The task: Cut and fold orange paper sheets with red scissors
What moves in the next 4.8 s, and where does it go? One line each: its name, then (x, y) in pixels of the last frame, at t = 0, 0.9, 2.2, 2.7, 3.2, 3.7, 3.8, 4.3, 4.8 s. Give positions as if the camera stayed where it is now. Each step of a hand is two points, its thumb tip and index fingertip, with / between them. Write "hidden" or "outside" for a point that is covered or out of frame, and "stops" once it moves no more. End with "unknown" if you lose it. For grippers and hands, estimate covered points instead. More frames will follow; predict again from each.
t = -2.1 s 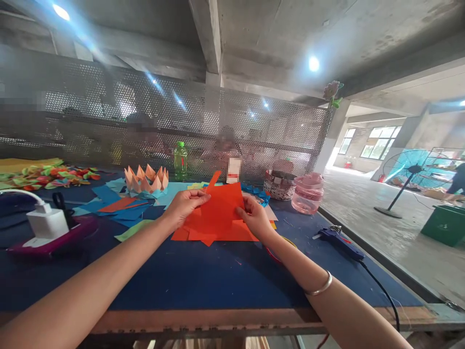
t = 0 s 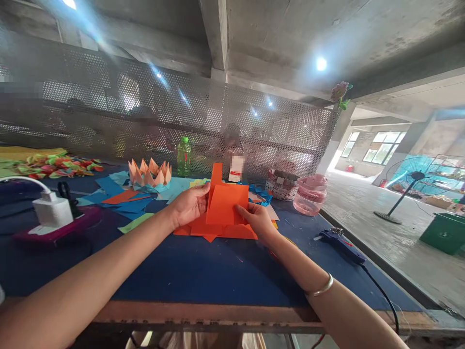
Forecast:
orange paper sheets: (227, 205) (230, 197) (212, 200) (223, 212) (232, 200) (234, 200) (234, 200) (232, 199) (230, 197)
right hand: (235, 205)/(234, 211) (242, 201)/(237, 206) (232, 214)/(223, 209) (231, 211)/(234, 215) (243, 200)/(247, 205) (245, 198)/(248, 204) (245, 198)/(248, 203) (242, 201)/(245, 206) (240, 201)/(244, 206)

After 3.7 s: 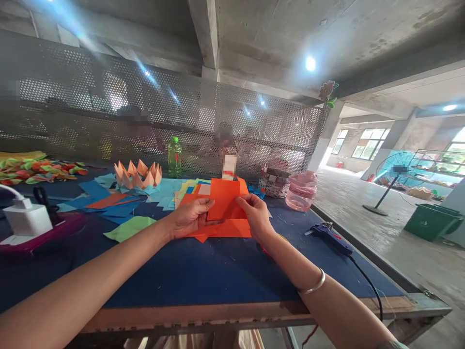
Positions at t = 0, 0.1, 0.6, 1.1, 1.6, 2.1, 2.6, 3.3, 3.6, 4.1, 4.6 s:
orange paper sheets: (225, 200) (225, 200) (224, 198) (222, 197) (221, 197) (225, 200) (229, 203) (231, 204) (231, 205) (226, 209) (223, 213)
left hand: (216, 201)/(218, 202) (216, 202)/(219, 202) (214, 199)/(219, 199) (212, 196)/(218, 194) (211, 195)/(217, 194) (213, 197)/(218, 195) (210, 193)/(223, 197) (220, 207)/(222, 200) (221, 208)/(220, 204) (223, 206)/(226, 200) (226, 212)/(228, 207)
right hand: (237, 197)/(240, 203) (237, 197)/(240, 202) (233, 200)/(237, 205) (231, 200)/(236, 206) (230, 202)/(236, 206) (234, 196)/(237, 191) (238, 194)/(238, 192) (238, 195)/(238, 194) (237, 196)/(237, 194) (232, 199)/(232, 198) (228, 202)/(229, 202)

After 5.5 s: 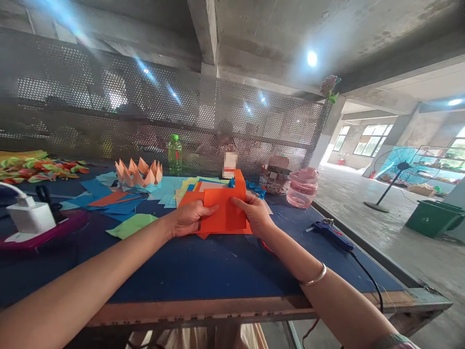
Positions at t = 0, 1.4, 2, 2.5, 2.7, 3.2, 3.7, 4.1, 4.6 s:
orange paper sheets: (224, 210) (224, 210) (220, 206) (213, 193) (212, 190) (199, 177) (196, 177) (201, 180) (204, 182)
red-handled scissors: (266, 245) (266, 245) (266, 245) (267, 234) (267, 230) (237, 202) (224, 209) (228, 212) (229, 211)
left hand: (223, 208)/(229, 200) (225, 211)/(230, 199) (222, 206)/(224, 201) (212, 194)/(214, 188) (210, 193)/(212, 188) (197, 182)/(201, 177) (193, 180)/(198, 173) (198, 182)/(205, 175) (202, 184)/(209, 178)
right hand: (232, 199)/(232, 199) (231, 197)/(230, 198) (247, 184)/(244, 189) (275, 240)/(269, 228) (278, 242)/(271, 226) (228, 198)/(233, 199) (221, 203)/(219, 208) (220, 210)/(220, 208) (220, 208)/(221, 210)

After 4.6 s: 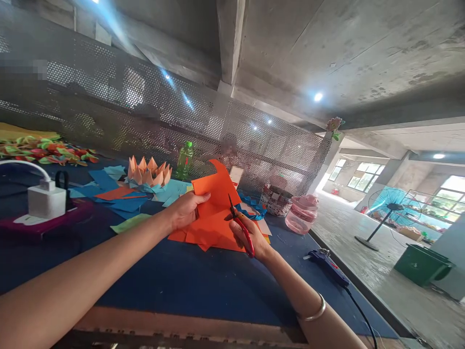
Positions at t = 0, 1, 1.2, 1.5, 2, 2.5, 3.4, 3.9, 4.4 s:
orange paper sheets: (215, 193) (215, 194) (215, 193) (216, 194) (218, 198) (220, 200) (220, 202) (223, 206) hidden
left hand: (213, 194)/(220, 189) (217, 194)/(221, 190) (215, 194)/(220, 189) (215, 195)/(220, 190) (221, 198)/(224, 198) (223, 199)/(227, 195) (226, 202)/(223, 203) (228, 206)/(228, 206) unknown

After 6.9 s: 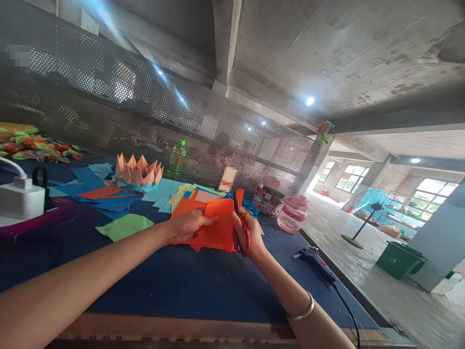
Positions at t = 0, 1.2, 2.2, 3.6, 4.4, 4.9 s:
orange paper sheets: (217, 222) (213, 231) (194, 219) (192, 221) (192, 221) (194, 228)
red-handled scissors: (240, 225) (243, 219) (235, 228) (235, 233) (235, 233) (234, 237)
left hand: (226, 219)/(229, 216) (224, 218)/(227, 219) (206, 207)/(207, 208) (207, 210)/(207, 213) (206, 209)/(207, 212) (208, 216)/(210, 219)
right hand: (231, 213)/(232, 224) (225, 222)/(235, 215) (226, 231)/(228, 236) (219, 237)/(226, 240) (217, 237)/(234, 239) (219, 236)/(230, 241)

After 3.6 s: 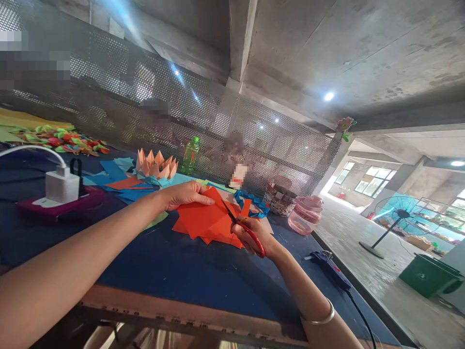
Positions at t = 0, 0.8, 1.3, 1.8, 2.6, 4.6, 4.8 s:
orange paper sheets: (203, 213) (203, 214) (205, 220) (204, 221) (206, 221) (207, 229) (207, 229)
left hand: (217, 203)/(217, 206) (216, 202)/(217, 206) (219, 209)/(220, 212) (221, 211)/(223, 213) (221, 211)/(222, 213) (222, 219)/(225, 221) (222, 219)/(225, 221)

